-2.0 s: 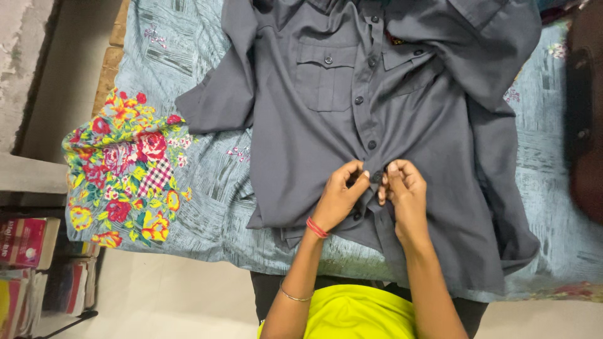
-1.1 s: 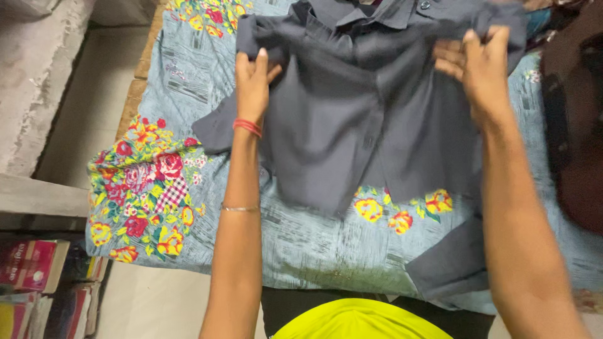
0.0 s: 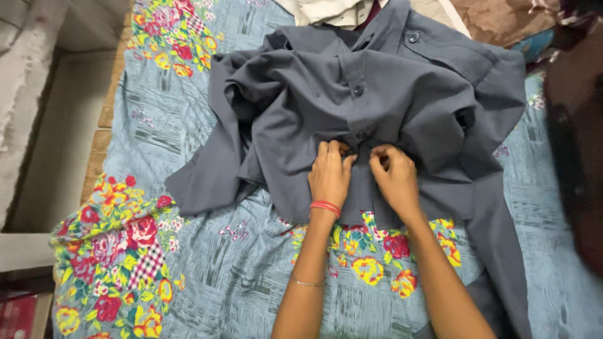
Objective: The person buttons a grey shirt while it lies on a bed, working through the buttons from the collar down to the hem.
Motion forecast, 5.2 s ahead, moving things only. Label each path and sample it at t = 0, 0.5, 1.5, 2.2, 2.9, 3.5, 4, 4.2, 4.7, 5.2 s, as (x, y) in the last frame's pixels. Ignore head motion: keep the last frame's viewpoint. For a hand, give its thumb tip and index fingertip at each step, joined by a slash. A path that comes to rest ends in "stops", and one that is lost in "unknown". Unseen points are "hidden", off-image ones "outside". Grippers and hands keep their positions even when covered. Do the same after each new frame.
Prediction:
left hand: (354, 156)/(342, 151) (353, 156)/(346, 148) (352, 157)/(350, 158) (353, 154)/(351, 156) (351, 151)/(352, 154) (353, 154)/(348, 157) (351, 151)/(337, 142) (351, 151)/(341, 144) (360, 177)/(358, 170) (355, 192)/(373, 197)
right hand: (373, 157)/(375, 152) (361, 168)/(368, 164) (370, 159)/(367, 159) (365, 160)/(363, 158) (362, 162)/(362, 161) (356, 164)/(362, 160) (363, 156)/(361, 156) (368, 152)/(364, 157) (381, 146)/(408, 136) (407, 141)/(437, 110)

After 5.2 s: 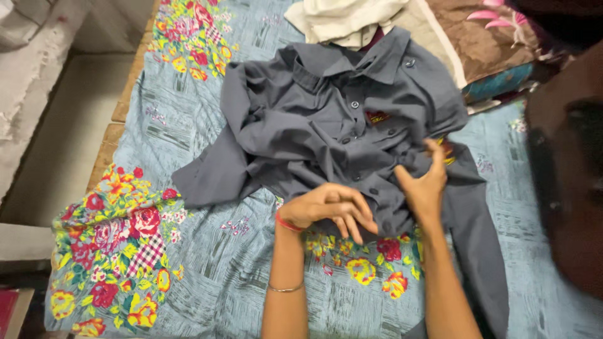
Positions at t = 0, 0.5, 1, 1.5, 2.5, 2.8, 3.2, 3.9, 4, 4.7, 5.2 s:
grey button-up shirt: (349, 146) (322, 167) (319, 166) (318, 161) (264, 68) (275, 133) (269, 144) (271, 142) (263, 142) (254, 122) (254, 122)
brown floral pillow with white cloth: (466, 45) (466, 45) (466, 45) (466, 45) (466, 45) (466, 45) (466, 45) (466, 45) (466, 45) outside outside
left hand: (350, 207)/(366, 214) (286, 146)/(293, 131) (357, 128)/(303, 79) (348, 110)/(337, 93) (195, 88)/(206, 84) (205, 190)/(202, 186) (214, 203)/(217, 195) (184, 215)/(180, 212) (183, 211)/(171, 209) (346, 159)/(319, 140) (349, 164)/(322, 146)
right hand: (399, 167)/(426, 141) (333, 210)/(331, 188) (327, 213)/(329, 186) (399, 174)/(403, 147) (323, 152)/(336, 81) (313, 226)/(326, 173) (297, 249)/(298, 227) (340, 199)/(345, 193) (387, 168)/(395, 162) (399, 44)/(436, 45) (395, 22)/(398, 25)

